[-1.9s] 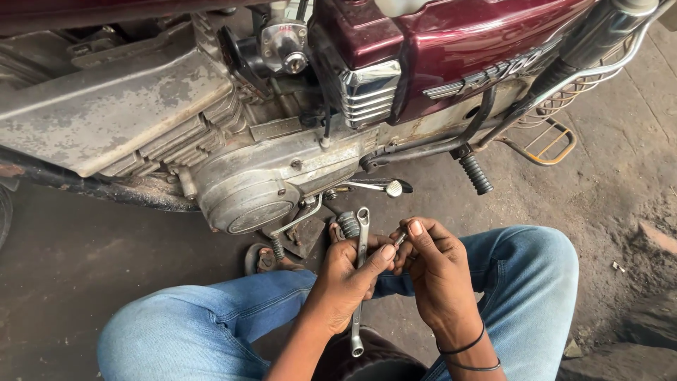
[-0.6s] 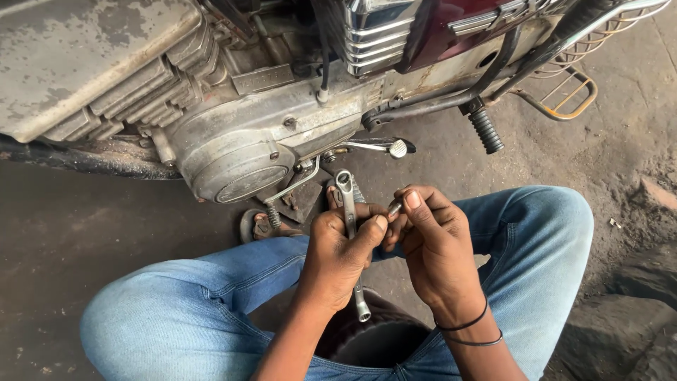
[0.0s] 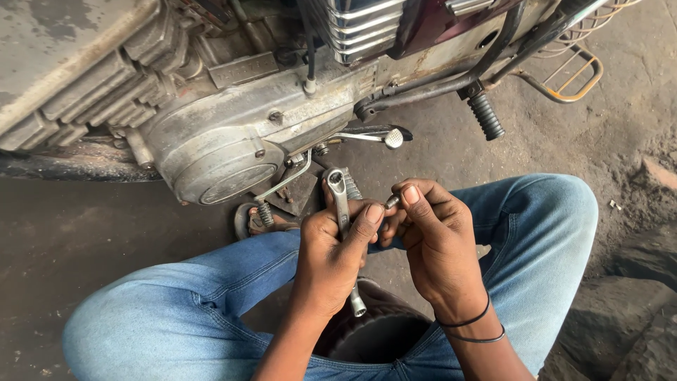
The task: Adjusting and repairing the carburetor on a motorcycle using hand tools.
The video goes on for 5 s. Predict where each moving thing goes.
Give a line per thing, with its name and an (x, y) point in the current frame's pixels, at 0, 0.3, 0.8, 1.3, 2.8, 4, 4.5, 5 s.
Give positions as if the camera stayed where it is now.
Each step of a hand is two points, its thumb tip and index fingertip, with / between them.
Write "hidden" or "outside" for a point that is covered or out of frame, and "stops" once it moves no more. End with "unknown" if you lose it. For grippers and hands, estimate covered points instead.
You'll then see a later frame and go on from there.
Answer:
silver ring spanner: (346, 241) (346, 242) (351, 243) (355, 239) (341, 248) (393, 232) (424, 227) (427, 217)
small metal bolt: (392, 201) (393, 203) (400, 205) (411, 205) (375, 209) hidden hidden hidden
left hand: (379, 210)/(390, 216) (378, 212)/(390, 213) (382, 216)/(397, 224) (396, 223)/(405, 224) (370, 210)/(372, 221) (351, 197)/(360, 209) (311, 213)/(308, 224) (288, 160)/(290, 170)
right hand: (413, 190)/(395, 191) (413, 191)/(393, 193) (420, 193)/(399, 193) (438, 198)/(424, 186) (390, 212)/(385, 198) (382, 251)/(373, 255) (413, 231)/(396, 234) (420, 215)/(409, 217)

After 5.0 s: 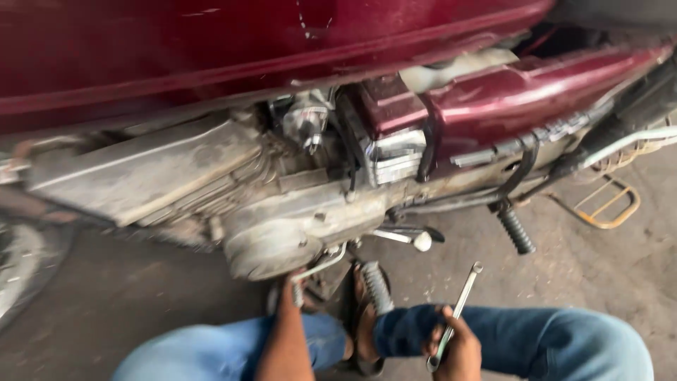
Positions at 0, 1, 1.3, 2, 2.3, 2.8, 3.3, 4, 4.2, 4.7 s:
silver ring spanner: (456, 315) (441, 299) (421, 294) (400, 285) (369, 247) (360, 238) (354, 198) (344, 191) (354, 189) (394, 212)
left hand: (328, 234)/(329, 243) (262, 241)/(255, 232) (278, 284)/(265, 272) (326, 313)/(309, 303) (318, 321)/(297, 302) (337, 316)/(312, 307) (341, 307)/(316, 293) (345, 314)/(322, 297) (346, 314)/(322, 301) (369, 339)/(355, 326)
right hand: (450, 312)/(438, 312) (435, 296)/(420, 301) (414, 292)/(400, 295) (405, 319)/(389, 295) (371, 284)/(365, 260) (356, 249)/(359, 222) (360, 226)/(359, 203) (357, 222)/(353, 199) (367, 225)/(362, 200) (403, 258)/(406, 225)

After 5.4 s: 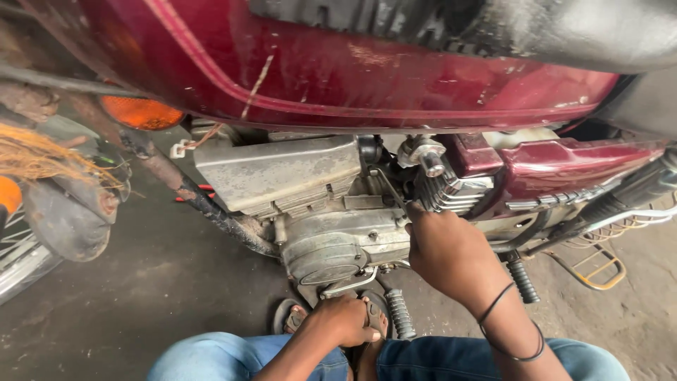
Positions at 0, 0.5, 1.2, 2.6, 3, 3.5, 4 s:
silver ring spanner: (403, 207) (391, 215) (393, 216) (392, 216) (409, 218) (401, 210) (397, 196)
left hand: (377, 338)/(357, 324) (387, 342)/(371, 335) (397, 349)/(382, 345) (388, 357)/(367, 336) (376, 337)/(357, 321) (373, 352)/(359, 332) (375, 348)/(354, 330)
right hand: (419, 235)/(415, 219) (402, 248)/(399, 214) (401, 254)/(403, 222) (401, 255)/(400, 219) (418, 251)/(417, 222) (408, 230)/(405, 208) (411, 222)/(408, 212)

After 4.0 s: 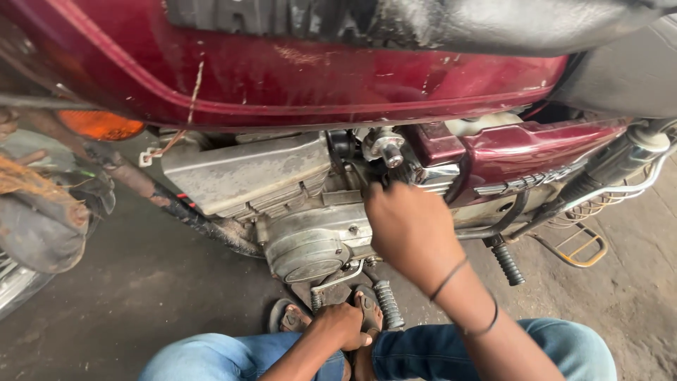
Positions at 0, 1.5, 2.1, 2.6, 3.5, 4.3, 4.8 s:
silver ring spanner: (372, 192) (399, 224) (401, 208) (387, 201) (380, 223) (381, 210) (374, 238)
left hand: (368, 342)/(348, 326) (375, 211)/(368, 174) (365, 185)/(373, 187) (357, 186)/(364, 180) (354, 187)/(369, 180) (345, 192)/(354, 183) (348, 209)/(361, 204)
right hand: (387, 216)/(384, 206) (411, 243)/(407, 224) (408, 219)/(414, 210) (396, 216)/(399, 204) (386, 235)/(382, 222) (373, 219)/(372, 206) (362, 240)/(363, 227)

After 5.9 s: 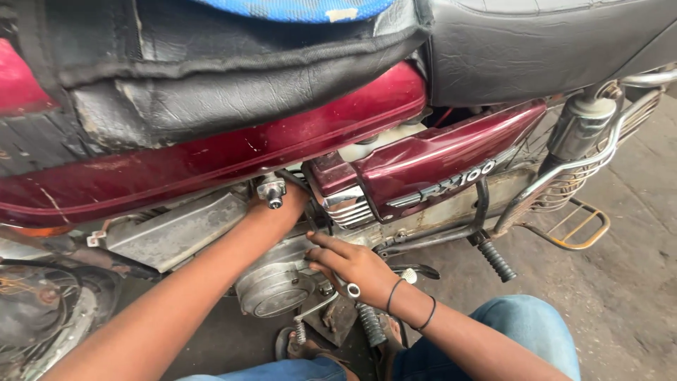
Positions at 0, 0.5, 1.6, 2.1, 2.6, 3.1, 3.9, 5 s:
silver ring spanner: (330, 262) (324, 252) (305, 248) (320, 245) (310, 244) (294, 229) (313, 240) (317, 238)
left hand: (292, 204)/(296, 200) (292, 208)/(292, 205) (279, 211)/(282, 208) (286, 225)/(289, 223) (301, 286)/(301, 283) (303, 290)/(303, 284) (344, 336)/(336, 324) (352, 352)/(346, 340)
right hand: (316, 269)/(311, 255) (307, 249)/(304, 238) (304, 269)/(303, 250) (316, 252)/(313, 237) (305, 252)/(302, 237) (281, 232)/(284, 224) (307, 240)/(308, 237) (323, 241)/(301, 233)

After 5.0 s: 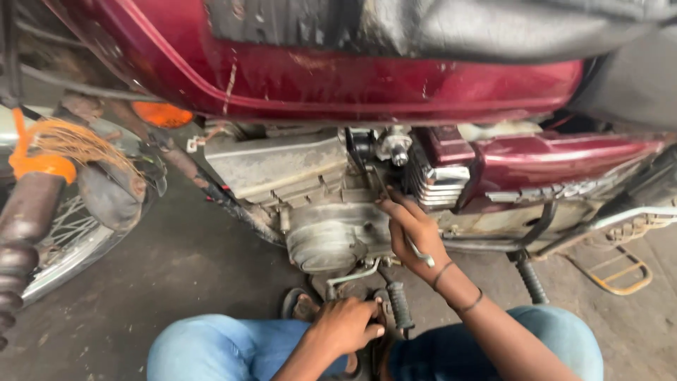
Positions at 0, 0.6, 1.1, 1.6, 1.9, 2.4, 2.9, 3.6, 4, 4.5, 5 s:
silver ring spanner: (394, 212) (395, 222) (389, 224) (379, 231) (377, 212) (363, 181) (370, 175) (375, 222) (382, 199) (364, 165) (383, 218)
left hand: (381, 332)/(374, 319) (376, 333)/(366, 318) (404, 261)/(406, 277) (391, 263)/(385, 279) (383, 233)/(378, 258) (346, 178)/(356, 219) (368, 167)/(357, 172) (384, 249)/(381, 250) (386, 204)/(386, 222) (366, 148)/(364, 175) (395, 240)/(383, 244)
right hand: (397, 217)/(381, 201) (396, 240)/(377, 219) (392, 241)/(377, 218) (371, 193)/(379, 168) (383, 170)/(372, 164) (368, 183)/(374, 167) (372, 183)/(371, 179) (374, 184)/(381, 172) (376, 182)/(377, 176) (372, 197)/(370, 177) (367, 182)/(377, 171)

